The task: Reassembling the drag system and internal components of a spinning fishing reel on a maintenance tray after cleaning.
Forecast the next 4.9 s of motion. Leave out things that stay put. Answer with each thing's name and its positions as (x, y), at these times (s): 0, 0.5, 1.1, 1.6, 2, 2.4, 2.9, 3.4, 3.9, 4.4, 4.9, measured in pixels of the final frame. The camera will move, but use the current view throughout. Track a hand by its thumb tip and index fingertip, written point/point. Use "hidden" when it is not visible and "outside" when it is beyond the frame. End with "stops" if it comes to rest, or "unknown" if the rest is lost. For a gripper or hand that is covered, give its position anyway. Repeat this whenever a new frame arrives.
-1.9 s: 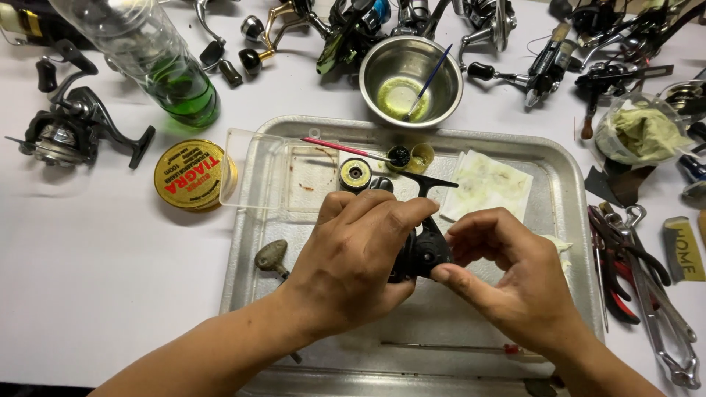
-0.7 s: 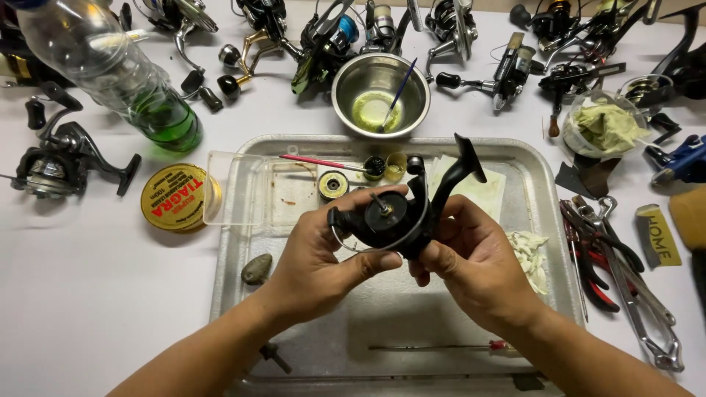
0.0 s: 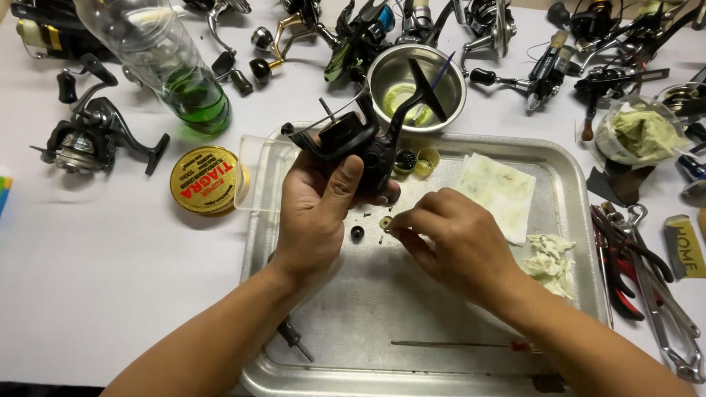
black spinning fishing reel: (359, 143) (384, 156) (414, 178) (414, 185) (409, 187) (408, 190) (408, 192) (406, 191) (398, 185) (402, 188) (394, 186)
tiny metal screw: (381, 239) (410, 222) (457, 195) (446, 194) (440, 195) (438, 198) (438, 202) (436, 198) hidden hidden hidden
left hand: (357, 162)/(365, 142) (368, 175)/(379, 135) (397, 205)/(412, 160) (402, 215)/(417, 172) (398, 216)/(420, 166) (400, 223)/(420, 177) (406, 230)/(426, 171) (407, 227)/(429, 176) (403, 222)/(413, 158) (407, 227)/(419, 165) (404, 229)/(412, 166)
right hand: (400, 229)/(398, 226) (380, 230)/(399, 242) (469, 197)/(459, 191) (454, 198)/(448, 190) (449, 199)/(444, 193) (447, 206)/(442, 197) (443, 204)/(445, 199) (438, 202)/(446, 198) (635, 184)/(581, 189) (569, 304)/(566, 289) (622, 330)/(605, 317)

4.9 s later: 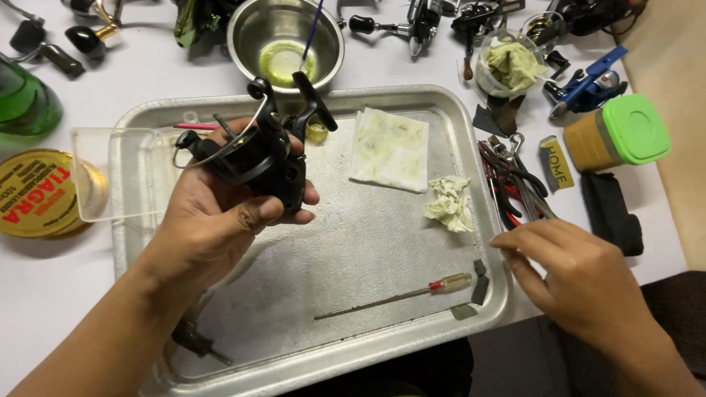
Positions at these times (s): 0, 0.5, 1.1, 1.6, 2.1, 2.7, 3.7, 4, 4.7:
black spinning fishing reel: (259, 160) (257, 156) (240, 153) (239, 151) (251, 159) (251, 158) (265, 164) (262, 165) (271, 172)
screwdriver with translucent red handle: (493, 198) (493, 198) (491, 181) (495, 194) (556, 188) (426, 233) (396, 179) (384, 176) (382, 180)
left hand: (278, 206)/(279, 135) (270, 202)/(278, 141) (248, 193)/(253, 130) (248, 192)/(259, 132) (258, 192)/(268, 127) (257, 194)/(268, 130) (265, 202)/(279, 134) (267, 204)/(281, 138) (282, 210)/(288, 143)
right hand: (511, 252)/(497, 244) (538, 211)/(535, 204) (500, 215)/(497, 201) (518, 207)/(500, 207) (587, 173)/(559, 180) (433, 232)/(435, 224) (443, 175)/(437, 162) (427, 171)/(424, 164) (422, 188)/(432, 164)

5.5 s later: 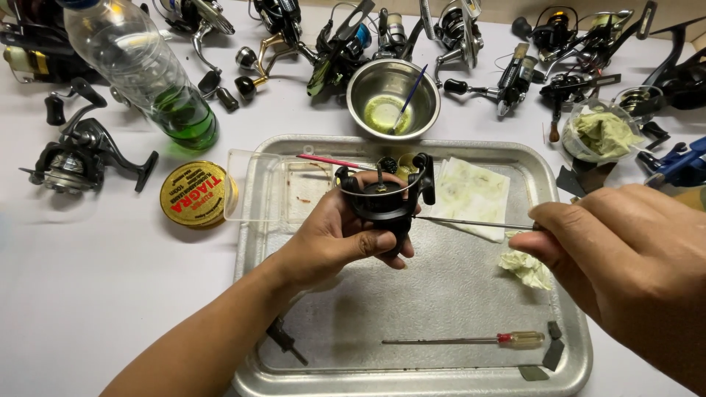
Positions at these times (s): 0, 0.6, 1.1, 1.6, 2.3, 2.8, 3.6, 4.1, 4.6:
black spinning fishing reel: (384, 206) (386, 207) (385, 207) (384, 204) (387, 207) (388, 206) (329, 155) (313, 149) (312, 152)
screwdriver with translucent red handle: (505, 226) (509, 225) (511, 229) (511, 225) (516, 232) (519, 232) (442, 311) (423, 299) (423, 299)
left hand: (392, 240)/(400, 187) (394, 243)/(400, 188) (392, 243)/(400, 189) (390, 235)/(401, 185) (392, 240)/(406, 192) (390, 240)/(404, 189) (342, 186)/(333, 126) (331, 176)/(307, 130) (340, 178)/(313, 139)
right hand: (518, 243)/(544, 219) (509, 249)/(533, 200) (517, 240)/(546, 239) (520, 241)/(548, 223) (517, 245)/(551, 241) (521, 244)/(550, 241) (455, 309)/(453, 302) (367, 222)/(370, 226) (345, 211)/(350, 217)

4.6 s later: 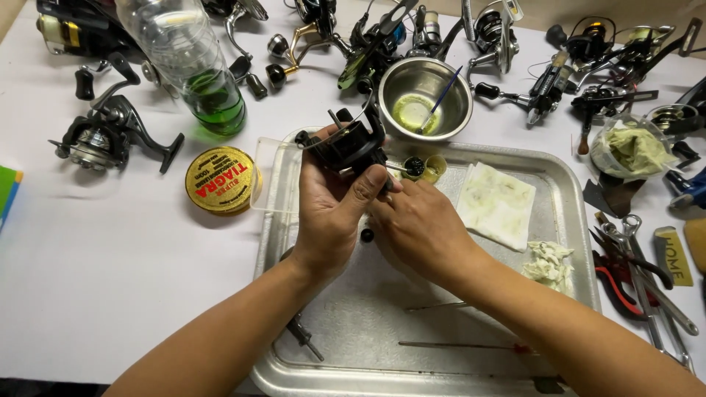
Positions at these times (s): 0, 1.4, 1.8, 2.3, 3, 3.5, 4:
black spinning fishing reel: (353, 147) (402, 180) (397, 178) (401, 189) (398, 188) (400, 192) (400, 186)
tiny metal screw: hidden (442, 197) (438, 202) (433, 202) (429, 202) (434, 204) (440, 206)
left hand: (381, 175)/(352, 134) (420, 226)/(396, 165) (415, 220)/(392, 159) (417, 232)/(389, 165) (418, 233)/(387, 164) (424, 239)/(398, 171) (416, 234)/(401, 170)
right hand: (373, 208)/(377, 215) (453, 196)/(448, 194) (448, 203)/(438, 202) (439, 206)/(427, 209) (435, 206)/(430, 204) (439, 213)/(441, 216) (452, 210)/(442, 211)

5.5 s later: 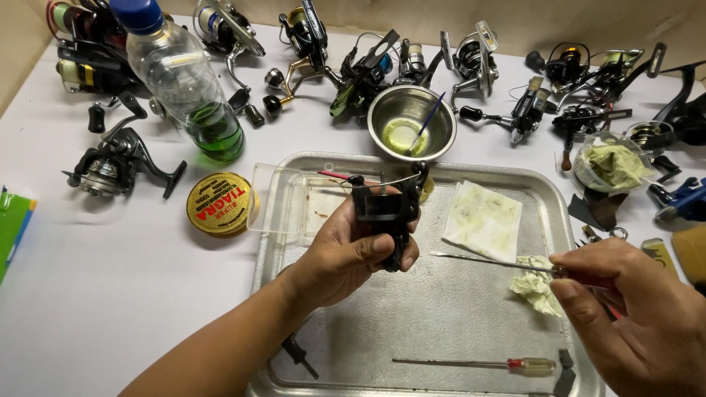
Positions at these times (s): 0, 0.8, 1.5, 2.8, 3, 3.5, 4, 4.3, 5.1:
black spinning fishing reel: (388, 214) (394, 221) (401, 227) (403, 232) (402, 229) (408, 237) (392, 223) (392, 241) (405, 217)
screwdriver with translucent red handle: (521, 266) (505, 263) (514, 274) (513, 273) (508, 274) (512, 279) (495, 245) (439, 248) (471, 221)
left hand: (388, 243)/(398, 201) (393, 256)/(401, 208) (402, 271)/(402, 215) (406, 275)/(402, 214) (404, 272)/(401, 212) (409, 285)/(405, 220) (407, 272)/(399, 205) (415, 294)/(402, 225) (417, 247)/(392, 201)
right hand: (563, 282)/(561, 257) (538, 280)/(540, 255) (542, 290)/(534, 269) (531, 288)/(537, 270) (529, 291)/(525, 269) (527, 292)/(528, 284) (486, 263)/(482, 284) (425, 268)/(410, 283) (419, 256)/(432, 245)

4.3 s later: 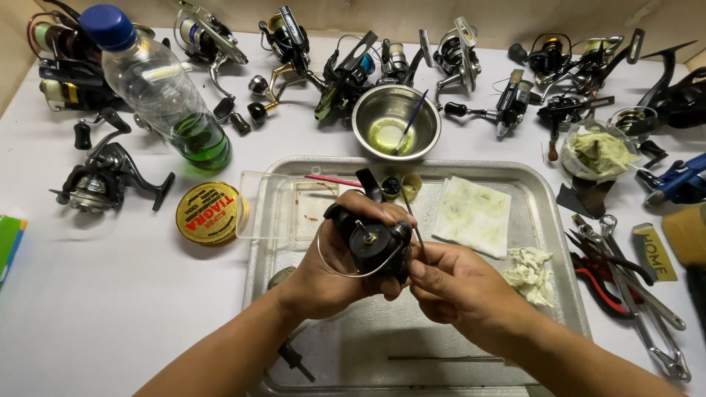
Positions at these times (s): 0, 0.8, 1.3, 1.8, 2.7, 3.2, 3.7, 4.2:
black spinning fishing reel: (375, 240) (389, 216) (392, 217) (404, 231) (400, 226) (397, 231) (395, 228) (409, 235)
screwdriver with translucent red handle: (422, 245) (453, 217) (425, 234) (479, 217) (462, 202) (452, 208) (464, 232) (482, 226)
left hand: (398, 291)/(382, 224) (401, 245)/(375, 200) (392, 240)/(371, 196) (392, 248)/(384, 206) (394, 244)/(375, 207) (397, 255)/(364, 223) (392, 222)/(373, 222) (410, 243)/(419, 217)
right hand: (410, 265)/(398, 281) (406, 254)/(419, 242) (399, 262)/(398, 258) (435, 254)/(436, 223) (432, 244)/(421, 224) (433, 257)/(412, 214) (409, 250)/(422, 219) (424, 253)/(430, 225)

